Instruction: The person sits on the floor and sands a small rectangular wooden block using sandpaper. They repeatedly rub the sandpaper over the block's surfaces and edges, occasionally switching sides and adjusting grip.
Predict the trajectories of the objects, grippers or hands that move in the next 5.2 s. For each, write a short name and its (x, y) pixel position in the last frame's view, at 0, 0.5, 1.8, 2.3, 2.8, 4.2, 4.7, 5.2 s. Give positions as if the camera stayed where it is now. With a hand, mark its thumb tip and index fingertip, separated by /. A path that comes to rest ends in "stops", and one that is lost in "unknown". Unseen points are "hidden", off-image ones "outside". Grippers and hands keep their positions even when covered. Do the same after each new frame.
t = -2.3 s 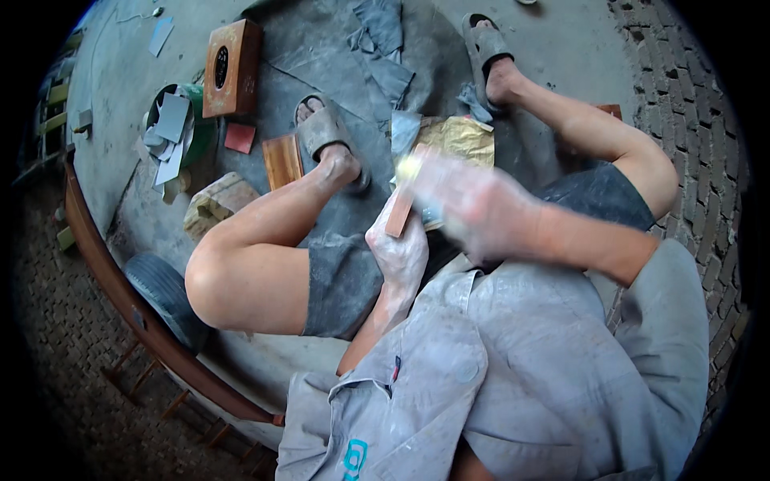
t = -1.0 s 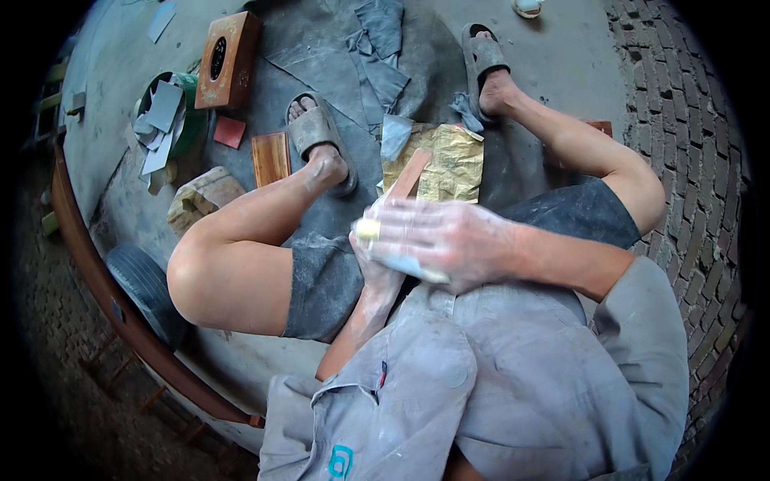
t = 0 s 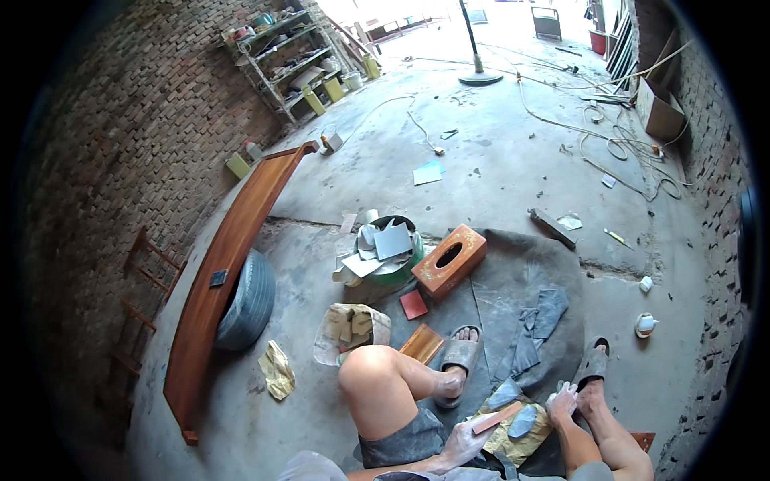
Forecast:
flat brown wooden panel: (496, 420) (490, 416) (473, 425) (475, 421) (480, 420) (468, 426) (482, 417) (481, 415)
small dark gray sanding pad: (545, 400) (538, 400) (494, 420) (531, 399) (466, 450) (491, 429) (466, 446) (467, 445)
left hand: (495, 427)/(496, 413) (490, 422)/(496, 408) (477, 433)/(483, 416) (479, 426)/(480, 413) (471, 437)/(478, 422) (474, 437)/(480, 425) (477, 434)/(480, 423) (469, 434)/(475, 420)
right hand: (558, 398)/(564, 390) (537, 405)/(539, 383) (488, 441)/(483, 417) (526, 414)/(529, 389) (476, 448)/(469, 430) (481, 442)/(477, 423) (479, 442)/(473, 425) (476, 446)/(470, 427)

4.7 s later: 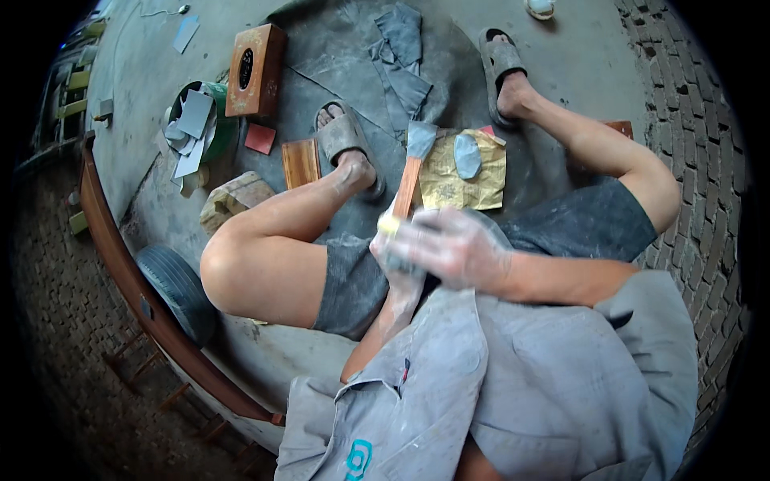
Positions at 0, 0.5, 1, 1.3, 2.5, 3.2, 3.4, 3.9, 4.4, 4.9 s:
flat brown wooden panel: (405, 194) (403, 193) (403, 189) (404, 192) (405, 201) (433, 209) (425, 215) (433, 182) (413, 203) (407, 202)
small dark gray sanding pad: (405, 259) (404, 256) (406, 248) (404, 250) (444, 140) (471, 127) stops
left hand: (417, 218)/(409, 203) (410, 223)/(402, 202) (413, 222)/(406, 199) (404, 217)/(402, 196) (406, 204)/(397, 196) (441, 207)/(437, 195) (439, 211)/(433, 200) (423, 220)/(421, 211) (419, 212)/(411, 194) (409, 209)/(399, 194)
right hand: (425, 230)/(396, 218) (425, 238)/(395, 224) (424, 228)/(398, 215) (427, 230)/(395, 222) (463, 149)/(448, 126) (390, 168)/(387, 133) (385, 175)/(373, 150) (358, 193)/(343, 151) (445, 108)/(447, 103) (444, 116)/(445, 110)

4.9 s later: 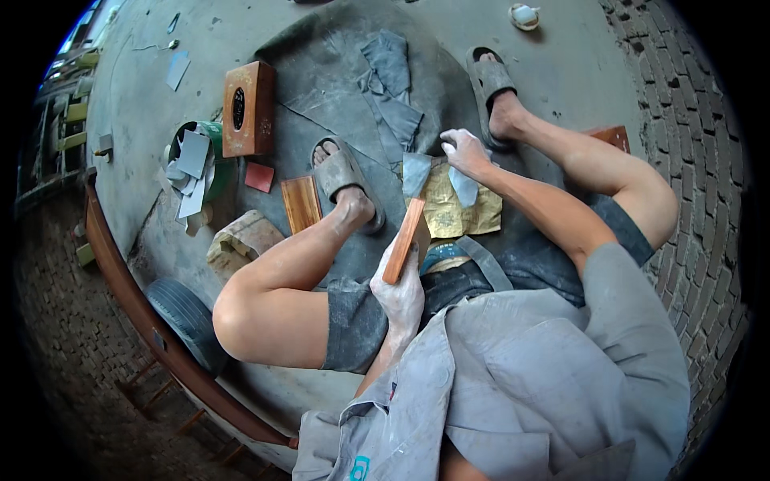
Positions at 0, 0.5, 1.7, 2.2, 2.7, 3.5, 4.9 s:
flat brown wooden panel: (408, 240) (408, 228) hidden hidden hidden (406, 237) outside
blue-gray cloth rag: (390, 90) (398, 86) (392, 204) (395, 215) (401, 215) (390, 201) (435, 177)
left hand: (410, 248)/(400, 233) (418, 237)/(409, 225) (419, 225)/(419, 222) (417, 235)/(411, 227) (416, 239)/(412, 236) (416, 236)/(415, 232) (303, 237)/(301, 201)
right hand: (441, 143)/(441, 136) (410, 121)/(412, 117) (429, 243)/(396, 227) (421, 253)/(389, 234) (424, 260)/(387, 240) (421, 251)/(390, 230) unknown

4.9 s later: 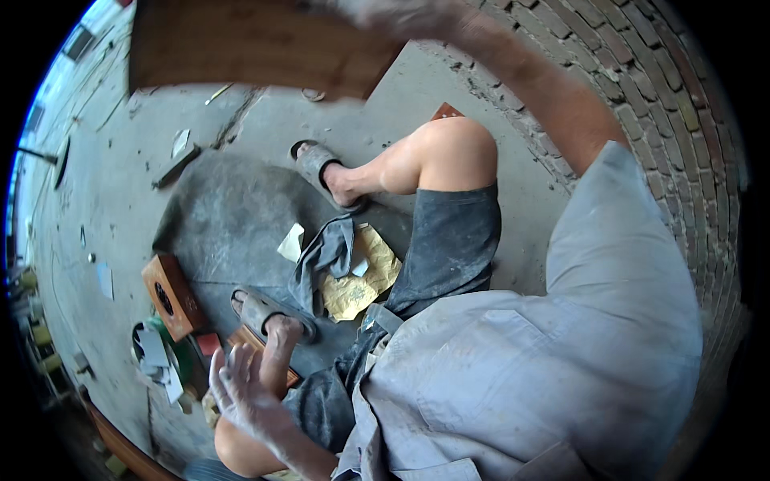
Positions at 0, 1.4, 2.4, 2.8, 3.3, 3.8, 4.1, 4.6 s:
flat brown wooden panel: (259, 46) (430, 117) stops
glossy curved orange wooden panel: (255, 349) (255, 349) (257, 352) (244, 340) (254, 290) (257, 284) stops
blue sandpaper with pale backing: (291, 243) (291, 243) (287, 249) (261, 242) (260, 248) (229, 281) (224, 254) (238, 295)
left hand: (221, 373)/(215, 352) (235, 393)/(242, 388) (276, 365)/(270, 358) (259, 363)/(249, 358) (246, 321)/(250, 320) (253, 316)/(258, 313) (259, 313)/(263, 306) (260, 311)/(266, 307)
right hand: (306, 22)/(298, 17) (469, 112)/(469, 112) (311, 236)/(301, 230) (275, 228)/(278, 229) (270, 228)/(271, 232) (257, 283)/(236, 280) (250, 271)/(235, 262) (258, 291)/(240, 285)

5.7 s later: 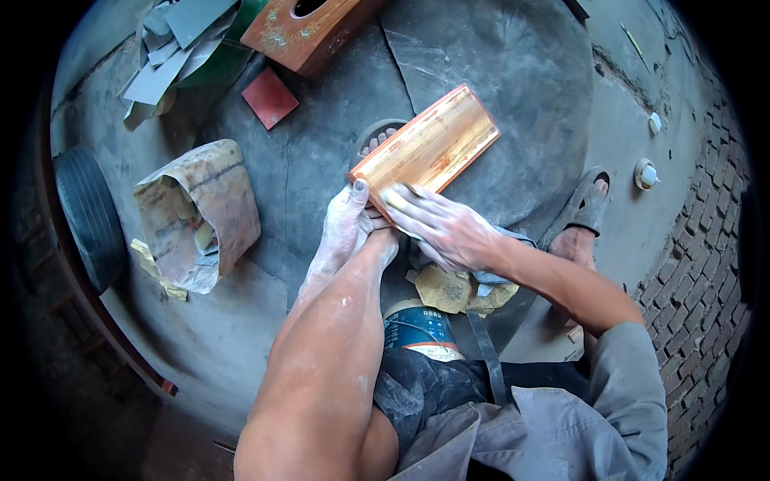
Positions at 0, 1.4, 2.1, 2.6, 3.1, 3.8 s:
blue sandpaper with pale backing: (399, 197) (440, 151) (496, 133) (433, 160) (447, 128) (380, 162)
left hand: (358, 179)/(382, 172) (375, 191)/(377, 176) stops
right hand: (420, 239)/(390, 203) (446, 176)/(447, 138) (466, 167)/(475, 138) (441, 180)/(444, 145) (434, 155)/(438, 123) (394, 209)/(373, 171)

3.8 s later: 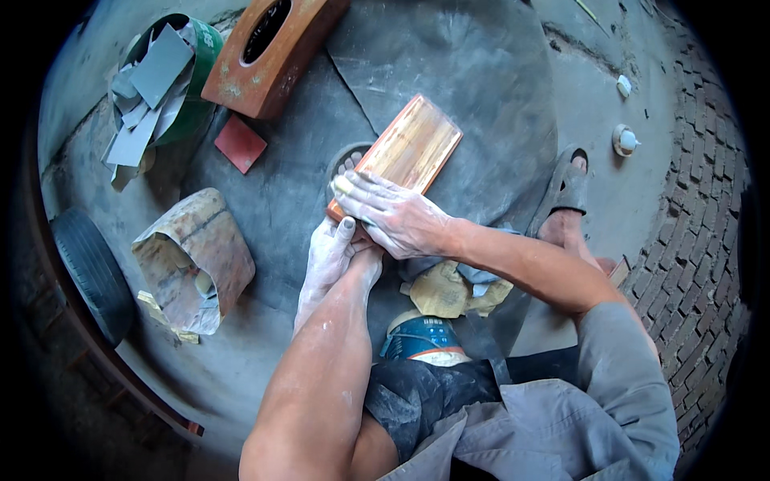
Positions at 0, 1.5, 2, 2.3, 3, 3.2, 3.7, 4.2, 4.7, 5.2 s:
glossy curved orange wooden panel: (397, 160) (396, 170) (395, 172) (395, 168) (395, 174) (395, 179) (402, 183) (404, 181) (401, 189) (409, 193)
blue sandpaper with pale backing: (351, 186) (380, 210) (440, 153) (458, 137) (389, 223) (385, 231) (370, 224) (350, 193) (397, 259) (413, 257)
left hand: (349, 219)/(356, 200) (345, 213)/(355, 199) (346, 214)/(354, 200) (347, 213)/(355, 197) (332, 212)/(359, 200) (335, 209)/(354, 191) (345, 210)/(352, 191) stops
right hand: (372, 229)/(346, 197) (405, 234)/(383, 203) (431, 200)/(427, 165) (436, 167)/(440, 137) (393, 266)/(375, 225) (393, 277)/(376, 235) (374, 268)/(359, 226) (356, 249)/(341, 203) (401, 292)/(383, 254) (409, 297)/(394, 258)

